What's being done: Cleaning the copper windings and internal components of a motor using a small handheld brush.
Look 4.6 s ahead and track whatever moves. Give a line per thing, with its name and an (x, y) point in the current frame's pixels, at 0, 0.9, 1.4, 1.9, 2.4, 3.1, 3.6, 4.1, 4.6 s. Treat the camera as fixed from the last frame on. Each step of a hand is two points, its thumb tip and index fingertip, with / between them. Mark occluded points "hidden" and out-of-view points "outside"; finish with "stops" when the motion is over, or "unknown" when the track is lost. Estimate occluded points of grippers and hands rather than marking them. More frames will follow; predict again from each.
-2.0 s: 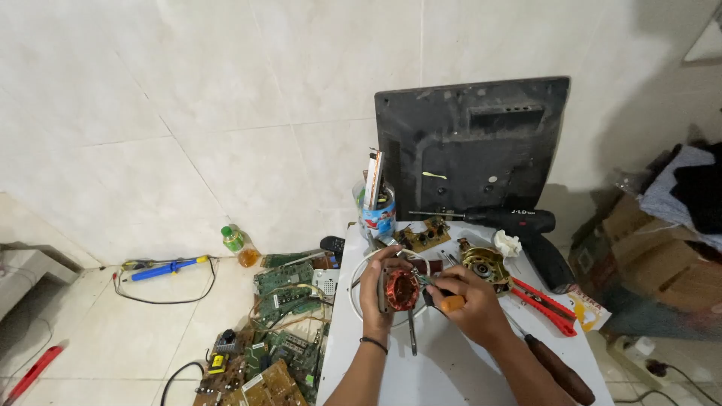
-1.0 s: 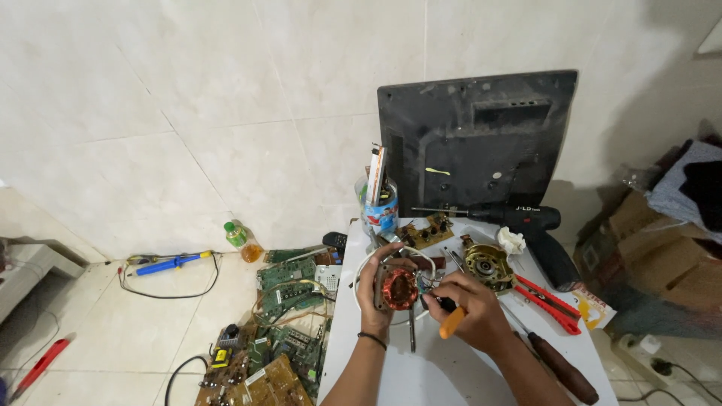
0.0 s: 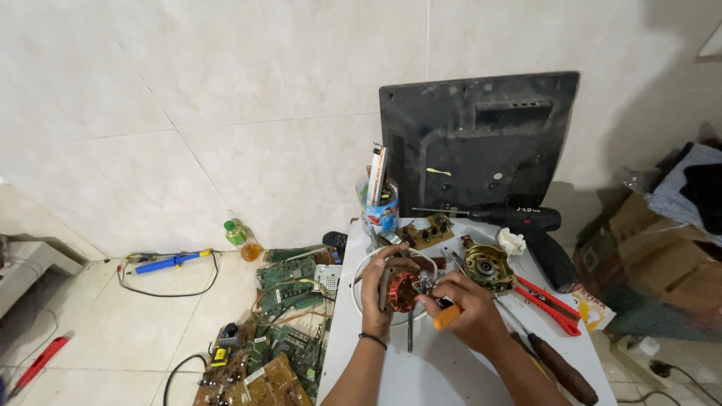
orange-handled paintbrush: (447, 314) (448, 318) (451, 295) (455, 286) (455, 291) (482, 285) (483, 291) (476, 320) (473, 333)
left hand: (379, 263)/(402, 247) (381, 263)/(401, 247) (386, 268)/(403, 250) (396, 269)/(407, 249) (397, 270)/(408, 249) (392, 264)/(413, 251) (391, 264)/(412, 250) (395, 263)/(418, 257) (384, 260)/(412, 253)
right hand: (424, 303)/(436, 300) (426, 308)/(433, 300) (433, 298)/(450, 303) (436, 298)/(446, 303) (433, 296)/(449, 305) (462, 269)/(450, 260) (457, 271)/(440, 271) (449, 297)/(430, 304) (444, 304)/(430, 304)

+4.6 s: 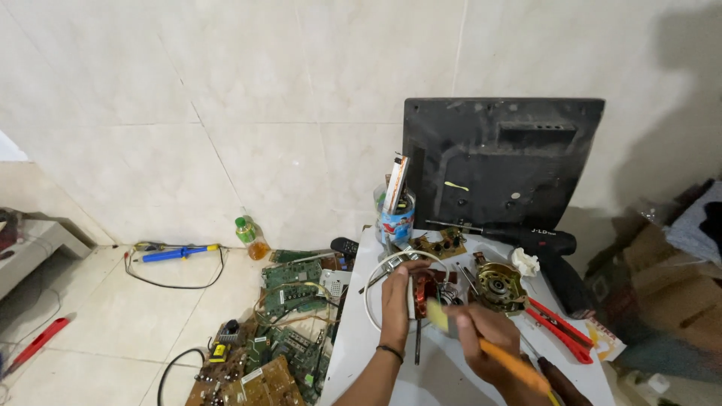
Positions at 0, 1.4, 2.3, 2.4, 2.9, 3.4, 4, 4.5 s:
motor stator with copper windings: (422, 293) (418, 291) (434, 292) (437, 290) (445, 299) (446, 300) (448, 299) (455, 299)
orange-handled paintbrush: (487, 347) (485, 316) (516, 298) (519, 298) (514, 295) (509, 296) (525, 292) (493, 286)
left hand: (402, 268)/(429, 263) (385, 267)/(418, 259) (449, 297)/(436, 256) (458, 306)/(437, 256) (476, 332)/(452, 264) (474, 332)/(457, 268) stops
right hand: (460, 316)/(446, 315) (465, 298)/(449, 316) (507, 276)/(481, 282) (510, 276)/(485, 279) (498, 276)/(478, 275) (488, 282)/(470, 296) (522, 265)/(487, 276) (456, 303)/(459, 285)

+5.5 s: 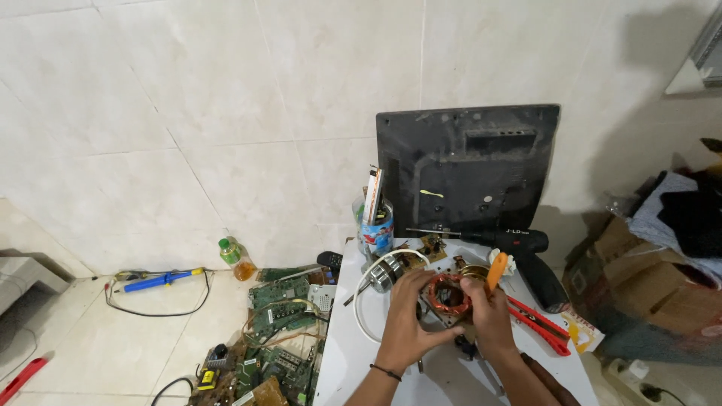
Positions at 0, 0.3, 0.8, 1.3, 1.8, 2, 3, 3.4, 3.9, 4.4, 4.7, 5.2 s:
motor stator with copper windings: (447, 298) (430, 291) (428, 291) (428, 287) (424, 288) (409, 290) (418, 310) (424, 315) (426, 313) stops
orange-handled paintbrush: (492, 282) (475, 288) (516, 282) (514, 287) (502, 288) (495, 285) (479, 296) (478, 301) (479, 298) (504, 290) (498, 291) (496, 288)
left hand: (465, 332)/(436, 277) (436, 316)/(416, 267) (436, 314)/(411, 265) (441, 312)/(409, 264) (429, 311)/(404, 261) (400, 297)/(383, 254) (411, 301)/(406, 265) (419, 310)/(415, 267) (422, 310)/(415, 268) (440, 325)/(419, 272) (455, 338)/(422, 274) (454, 336)/(422, 274)
right hand: (470, 282)/(461, 291) (454, 285)/(456, 304) (519, 261)/(487, 262) (511, 268)/(478, 271) (505, 263)/(478, 279) (496, 263)/(467, 277) (468, 283)/(450, 301) (459, 291)/(446, 305) (464, 287)/(448, 298) (499, 271)/(471, 279) (483, 275)/(464, 276) (482, 274)/(464, 276)

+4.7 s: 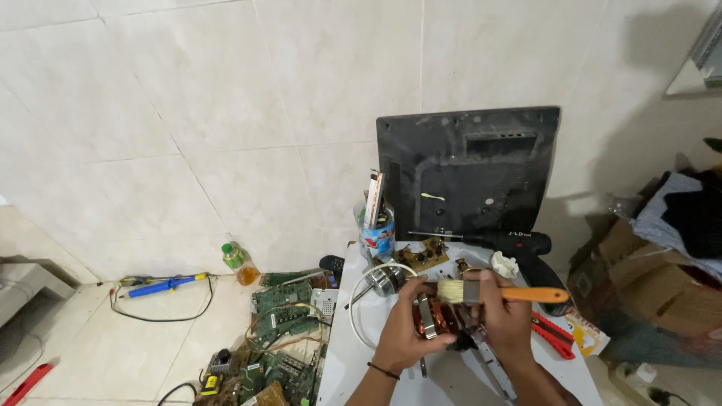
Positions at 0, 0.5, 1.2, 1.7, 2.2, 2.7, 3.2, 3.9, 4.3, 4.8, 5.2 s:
motor stator with copper windings: (432, 316) (431, 312) (427, 308) (430, 309) (425, 306) (436, 292) (425, 302) (427, 304) (426, 303) stops
orange-handled paintbrush: (501, 293) (499, 290) (497, 299) (508, 288) (477, 286) (471, 294) (477, 295) (508, 289) (508, 289) (505, 287) (489, 302)
left hand: (457, 340)/(425, 277) (457, 339)/(424, 277) (422, 314)/(414, 270) (425, 322)/(414, 274) (407, 319)/(406, 274) (423, 298)/(413, 262) (408, 289)/(415, 275) (417, 296)/(423, 284) (415, 295)/(420, 282) (449, 313)/(415, 274) (445, 310)/(422, 281)
right hand: (485, 277)/(466, 278) (484, 277)/(466, 278) (487, 286)/(461, 282) (504, 268)/(475, 283) (462, 280)/(464, 301) (452, 287)/(445, 283) (454, 289)/(443, 282) (493, 276)/(471, 282) (492, 275)/(470, 281) (486, 273)/(478, 265) (462, 290)/(460, 279)

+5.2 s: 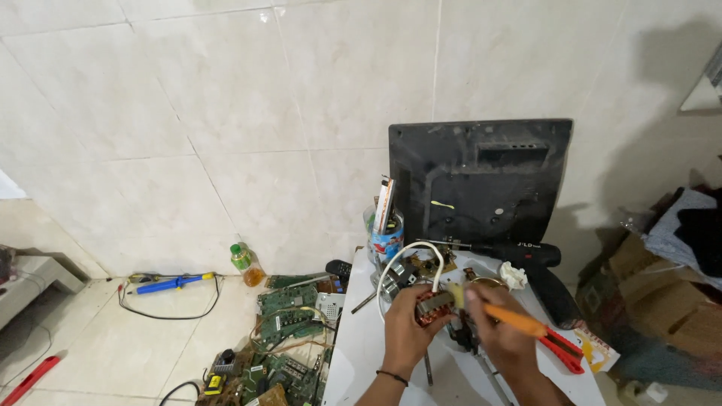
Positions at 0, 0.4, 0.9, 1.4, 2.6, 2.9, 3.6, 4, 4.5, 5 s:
motor stator with copper windings: (434, 307) (435, 308) (429, 309) (431, 305) (411, 306) (410, 308) (416, 308) (421, 309) (431, 303) (430, 305)
orange-handled paintbrush: (496, 312) (499, 302) (485, 310) (511, 294) (493, 302) (512, 297) (497, 301) (502, 299) (470, 322) (489, 260)
left hand: (452, 319)/(429, 289) (447, 319)/(430, 291) (440, 321)/(429, 289) (451, 318)/(425, 289) (425, 307)/(404, 284) (419, 304)/(400, 282) (432, 312)/(413, 286) (441, 316)/(418, 289) (442, 314)/(427, 290) (454, 313)/(427, 291)
right hand: (470, 299)/(468, 288) (479, 289)/(476, 283) (462, 304)/(452, 294) (497, 280)/(479, 277) (471, 295)/(463, 290) (499, 284)/(478, 282) (476, 294)/(467, 289) (484, 287)/(467, 284) (444, 320)/(427, 316) (460, 262)/(461, 257)

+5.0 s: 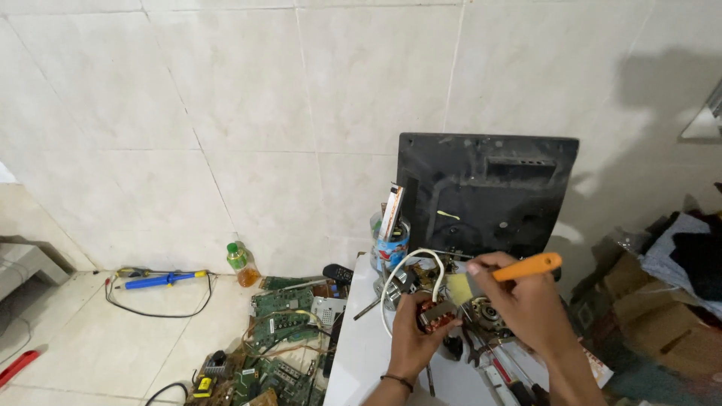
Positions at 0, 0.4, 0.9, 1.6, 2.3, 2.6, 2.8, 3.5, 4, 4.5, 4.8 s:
orange-handled paintbrush: (503, 274) (477, 284) (498, 275) (484, 281) (519, 270) (549, 271) (565, 275) (503, 293) (503, 295) (481, 304) (514, 275)
left hand: (461, 325)/(434, 301) (458, 325)/(432, 302) (457, 323)/(430, 299) (460, 328)/(434, 303) (463, 328)/(439, 302) (464, 328)/(439, 303) (466, 328)/(439, 301) (471, 334)/(446, 306) (468, 330)/(444, 304) (448, 326)/(443, 303) (451, 327)/(443, 300)
right hand: (475, 274)/(474, 269) (452, 290)/(448, 285) (474, 276)/(466, 269) (465, 284)/(463, 274) (495, 268)/(498, 264) (521, 267)/(520, 260) (536, 268)/(536, 259) (479, 298)/(476, 288) (479, 306)/(474, 281) (459, 311)/(450, 301) (491, 274)/(488, 279)

